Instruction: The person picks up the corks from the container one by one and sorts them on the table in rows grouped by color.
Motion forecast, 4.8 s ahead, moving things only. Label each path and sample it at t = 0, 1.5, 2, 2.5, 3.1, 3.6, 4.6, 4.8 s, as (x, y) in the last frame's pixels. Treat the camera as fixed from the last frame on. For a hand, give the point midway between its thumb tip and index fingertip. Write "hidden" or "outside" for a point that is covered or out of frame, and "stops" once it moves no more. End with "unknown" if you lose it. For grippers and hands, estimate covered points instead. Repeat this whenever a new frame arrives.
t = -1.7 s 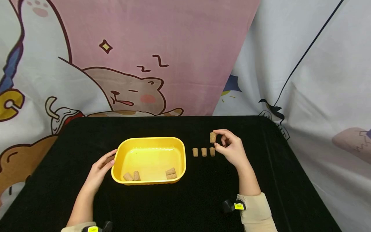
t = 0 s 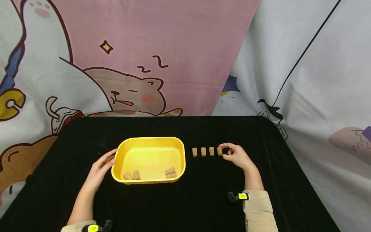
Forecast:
right hand: (225, 152) (215, 141) (186, 154) (154, 164) (141, 170) (139, 173) (141, 177) (142, 175)

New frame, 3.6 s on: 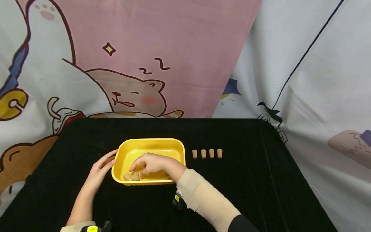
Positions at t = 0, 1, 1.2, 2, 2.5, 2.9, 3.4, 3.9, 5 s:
light tan cork: (136, 176) (137, 177) (138, 175) (139, 162) (145, 156) (157, 153) (179, 152) (192, 153) (197, 163)
right hand: (139, 175) (141, 178) (142, 176) (143, 163) (149, 158) (163, 155) (184, 155) (196, 156) (201, 166)

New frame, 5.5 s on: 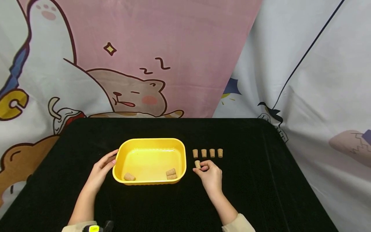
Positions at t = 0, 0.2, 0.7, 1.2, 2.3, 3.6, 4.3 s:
light tan cork: (129, 177) (129, 177) (129, 177) (129, 177) (129, 177) (130, 177) (132, 169)
right hand: (201, 167) (200, 168) (200, 168) (190, 159) (136, 172) (131, 177) (134, 170)

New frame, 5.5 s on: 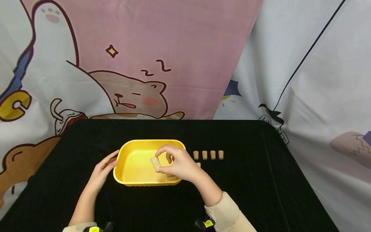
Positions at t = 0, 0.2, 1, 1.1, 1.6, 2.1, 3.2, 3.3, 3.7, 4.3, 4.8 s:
light tan cork: (156, 163) (165, 162) (196, 160) (199, 160) (206, 162) (207, 166) (206, 167) stops
right hand: (160, 164) (169, 163) (201, 162) (204, 162) (211, 164) (212, 168) (210, 165) (209, 163) (194, 158) (177, 163) (175, 170)

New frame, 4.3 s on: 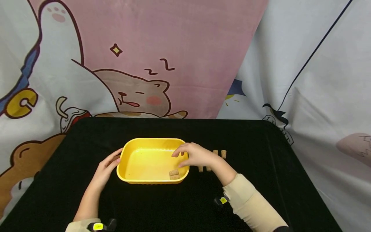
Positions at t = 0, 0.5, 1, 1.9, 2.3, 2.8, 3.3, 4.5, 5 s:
light tan cork: (174, 173) (174, 173) (174, 172) (173, 168) (172, 165) (174, 159) (184, 154) (212, 154) (217, 161)
right hand: (180, 162) (178, 169) (178, 173) (177, 169) (176, 166) (180, 161) (191, 155) (219, 153) (222, 159)

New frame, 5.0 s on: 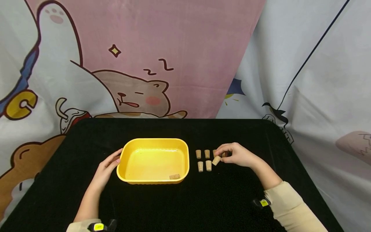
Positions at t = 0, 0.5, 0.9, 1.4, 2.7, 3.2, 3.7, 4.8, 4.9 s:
right hand: (222, 159) (224, 164) (222, 164) (221, 164) (185, 163) (178, 172) (178, 177) (173, 175) (173, 174)

